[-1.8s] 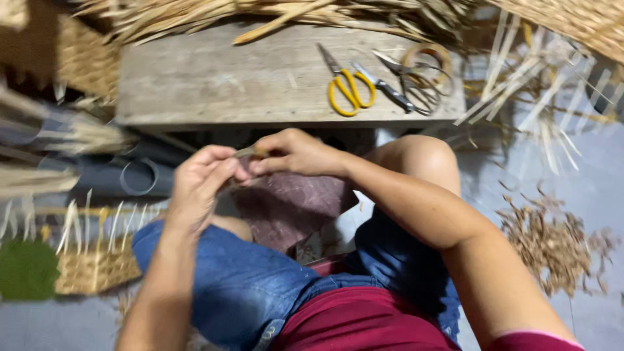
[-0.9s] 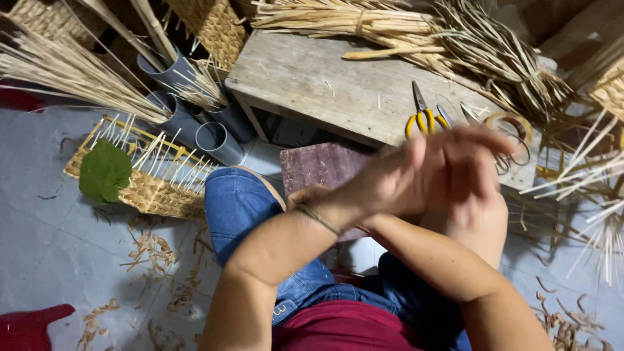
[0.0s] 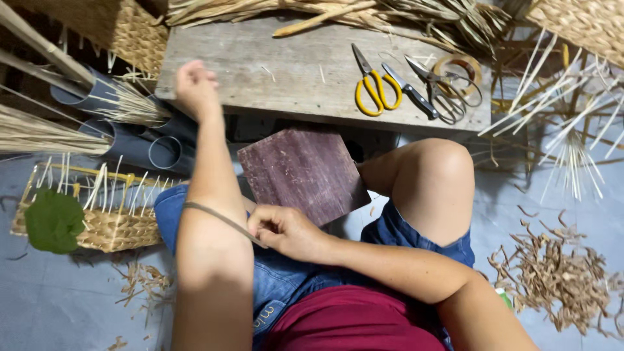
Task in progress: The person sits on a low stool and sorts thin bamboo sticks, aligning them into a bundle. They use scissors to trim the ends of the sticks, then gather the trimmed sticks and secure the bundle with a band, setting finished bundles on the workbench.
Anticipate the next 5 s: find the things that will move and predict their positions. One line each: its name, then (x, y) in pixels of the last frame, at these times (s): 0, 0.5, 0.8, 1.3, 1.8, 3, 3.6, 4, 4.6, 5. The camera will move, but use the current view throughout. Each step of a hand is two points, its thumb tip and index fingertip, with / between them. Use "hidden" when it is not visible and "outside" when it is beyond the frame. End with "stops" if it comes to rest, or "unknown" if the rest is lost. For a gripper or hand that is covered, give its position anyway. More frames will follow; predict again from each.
yellow-handled scissors: (373, 84) (373, 84) (373, 84) (373, 84) (371, 79) (338, 146) (340, 141) (343, 147) (297, 106) (150, 158)
black-handled knife: (411, 93) (411, 93) (411, 93) (411, 93) (411, 93) (363, 109) (340, 145) (331, 153) (238, 132) hidden
dark metal scissors: (441, 87) (441, 87) (441, 87) (441, 87) (441, 87) (441, 87) (436, 82) (385, 95) (293, 106) (156, 153)
left hand: (201, 55)/(204, 55) (175, 72)/(179, 78) (173, 59)/(178, 64) (214, 41)/(227, 48) (203, 51)/(205, 54) (340, 121)/(346, 129) (350, 132)/(352, 129) (351, 125)/(355, 126) (289, 75)/(289, 79) (152, 130)/(156, 135)
right hand: (258, 236)/(256, 238) (262, 275)/(259, 277) (242, 325)/(237, 316) (245, 303)/(241, 299) (358, 105)/(360, 91) (360, 135)/(366, 125) (448, 99)/(457, 82) (388, 118)/(395, 96) (354, 110)/(348, 100) (332, 115)/(327, 114)

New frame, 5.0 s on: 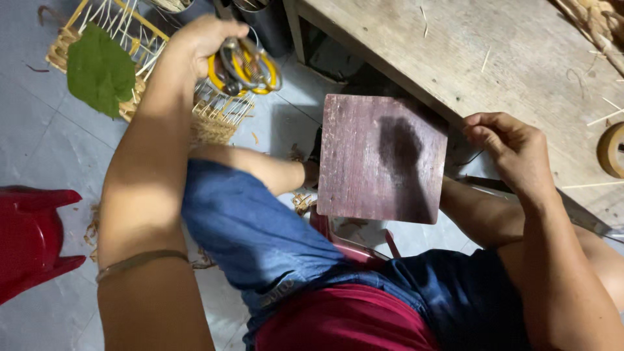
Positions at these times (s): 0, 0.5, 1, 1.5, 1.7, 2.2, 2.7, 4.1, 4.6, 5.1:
yellow-handled scissors: (240, 64) (251, 50) (247, 39) (244, 42) (248, 46) stops
dark metal scissors: (249, 60) (254, 37) hidden hidden hidden hidden hidden hidden hidden hidden
left hand: (250, 22)/(251, 31) (251, 16)/(258, 25) (238, 19)/(250, 17) (206, 19)/(245, 41) (240, 10)/(237, 38) (434, 107)/(437, 94) (480, 101)/(481, 85) (478, 45)/(472, 24) (477, 41)/(472, 23) (471, 27)/(466, 7)
right hand: (476, 130)/(469, 124) (451, 148)/(446, 132) (433, 156)/(427, 138) (438, 162)/(430, 141) (462, 158)/(458, 142) outside outside outside unknown

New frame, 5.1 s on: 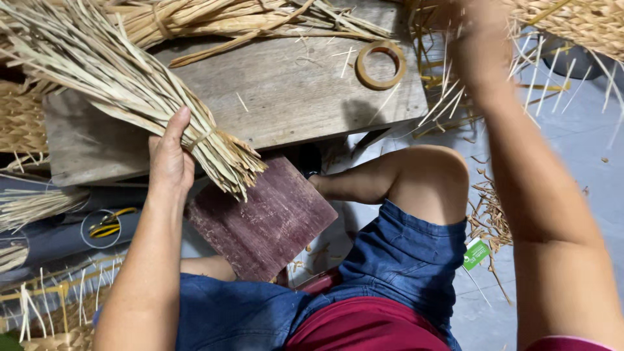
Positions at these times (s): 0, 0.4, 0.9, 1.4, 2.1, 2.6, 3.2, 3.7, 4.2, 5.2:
roll of tan tape: (380, 65) (369, 64) (216, 127) (221, 123) (228, 118) stops
bundle of greenish dried stalks: (137, 90) (95, 92) (121, 85) (176, 76) stops
single flat tan strip: (249, 37) (249, 37) (249, 37) (254, 52) (239, 90) (115, 84) (120, 111) stops
small bunch of greenish strands: (346, 20) (346, 20) (346, 20) (346, 20) (346, 20) (342, 21) (349, 35) (264, 106) (248, 130) (303, 53)
left hand: (184, 113)/(180, 99) (138, 108)/(136, 95) (146, 97)/(154, 92) (182, 104)/(151, 98) (266, 128)/(260, 106) (151, 93)/(148, 84) (165, 93)/(132, 69) (285, 121)/(283, 119) (182, 96)/(170, 79) (285, 136)/(277, 119)
right hand: (462, 19)/(457, 10) (365, 81)/(370, 76) (221, 105)/(214, 96) (252, 44)/(257, 39) (241, 77)/(230, 47) (341, 29)/(352, 6) (368, 60)/(379, 50) (288, 134)/(286, 143) (332, 152)/(327, 162) (301, 89)/(297, 91)

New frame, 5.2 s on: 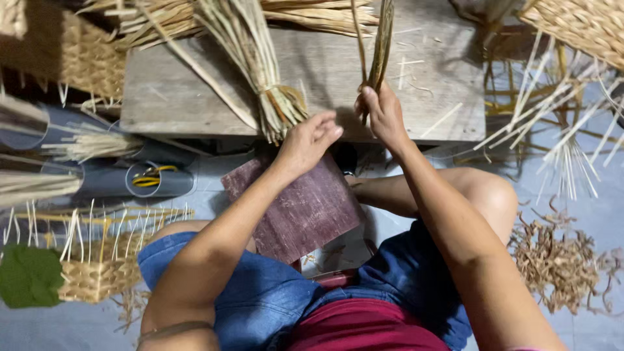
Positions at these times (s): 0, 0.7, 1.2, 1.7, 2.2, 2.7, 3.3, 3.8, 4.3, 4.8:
bundle of greenish dried stalks: (253, 59) (259, 63) (279, 79) (275, 112) (286, 124) (300, 129) (261, 116) (336, 110) (333, 109) (322, 112)
small bunch of greenish strands: (378, 54) (277, 65) (341, 75) (298, 121) (320, 119) hidden hidden hidden hidden hidden
left hand: (340, 130)/(335, 113) (283, 78)/(253, 77) (291, 102)/(287, 75) (279, 137)/(286, 103) (280, 152)/(311, 123) (313, 159)/(320, 120) (277, 126)/(281, 102) (318, 169)/(310, 128) (320, 169)/(307, 124) (319, 162)/(308, 132)
right hand: (364, 89)/(359, 91) (290, 91)/(286, 95) (337, 91)/(333, 94) (302, 152)/(294, 134) (318, 172)/(311, 164) (335, 122)/(333, 126) (402, 89)/(391, 91) (323, 146)/(317, 140) (339, 139)/(334, 145) (342, 154)/(341, 152)

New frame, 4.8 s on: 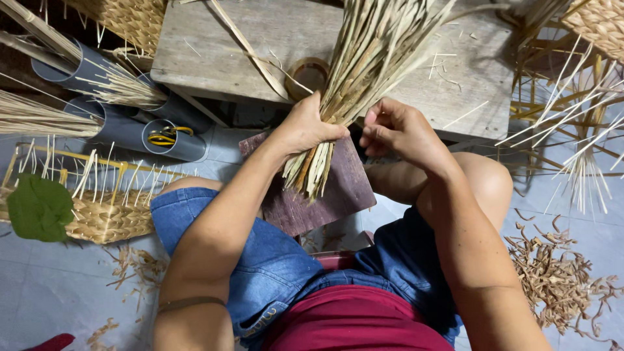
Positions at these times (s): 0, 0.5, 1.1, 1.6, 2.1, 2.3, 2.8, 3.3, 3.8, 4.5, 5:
bundle of greenish dried stalks: (356, 83) (383, 109) (385, 128) (396, 119) (416, 129) (445, 129) (516, 186) (546, 172) (554, 179) (543, 187) (538, 196)
left hand: (345, 133)/(337, 104) (363, 154)/(360, 136) (358, 155)/(353, 123) (363, 129)/(362, 116) (381, 130)/(376, 123) (396, 134)/(394, 123) (469, 181)/(472, 167) (483, 187)/(484, 179) (483, 197)/(490, 187) (479, 207)/(488, 185) (480, 206)/(481, 200)
right hand: (369, 128)/(367, 126) (342, 142)/(344, 132) (359, 116)/(358, 122) (363, 108)/(360, 112) (396, 95)/(400, 69) (401, 142)/(401, 138) (476, 202)/(468, 165) (521, 208)/(528, 195) (509, 184)/(536, 192) (494, 203)/(507, 194) (479, 234)/(484, 221)

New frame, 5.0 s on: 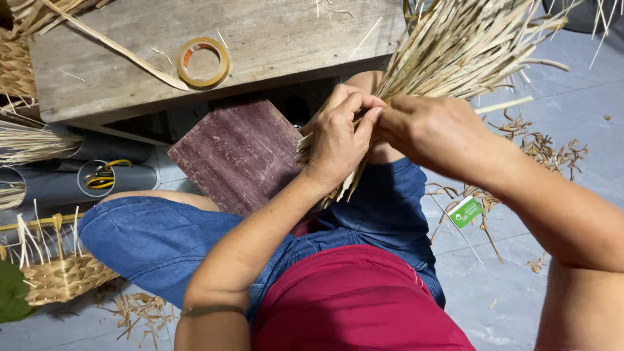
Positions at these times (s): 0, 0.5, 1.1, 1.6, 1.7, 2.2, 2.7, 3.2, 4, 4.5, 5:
bundle of greenish dried stalks: (419, 78) (416, 69) (413, 74) (407, 66) (408, 67) (403, 72) (372, 56) (203, 34) (343, 63) (361, 23) outside
single flat tan strip: (115, 47) (115, 47) (115, 47) (115, 47) (115, 47) (115, 47) (115, 47) (115, 47) (88, 22) (94, 16) (87, 29)
left hand: (379, 110)/(376, 104) (386, 119)/(370, 96) (376, 119)/(370, 98) (375, 124)/(374, 112) (381, 133)/(375, 118) (367, 121)/(358, 118) (263, 73)/(258, 58) (231, 134)/(225, 117) (166, 78)/(137, 66) (154, 55)/(151, 60) (165, 59)/(166, 56)
right hand: (386, 137)/(386, 122) (382, 105)/(392, 94) (393, 117)/(397, 106) (394, 112)/(397, 105) (393, 117)/(394, 111) (407, 136)/(412, 119) (354, 136)/(355, 112) (229, 106)/(223, 75) (339, 116)/(336, 99) (363, 79)/(378, 55) outside

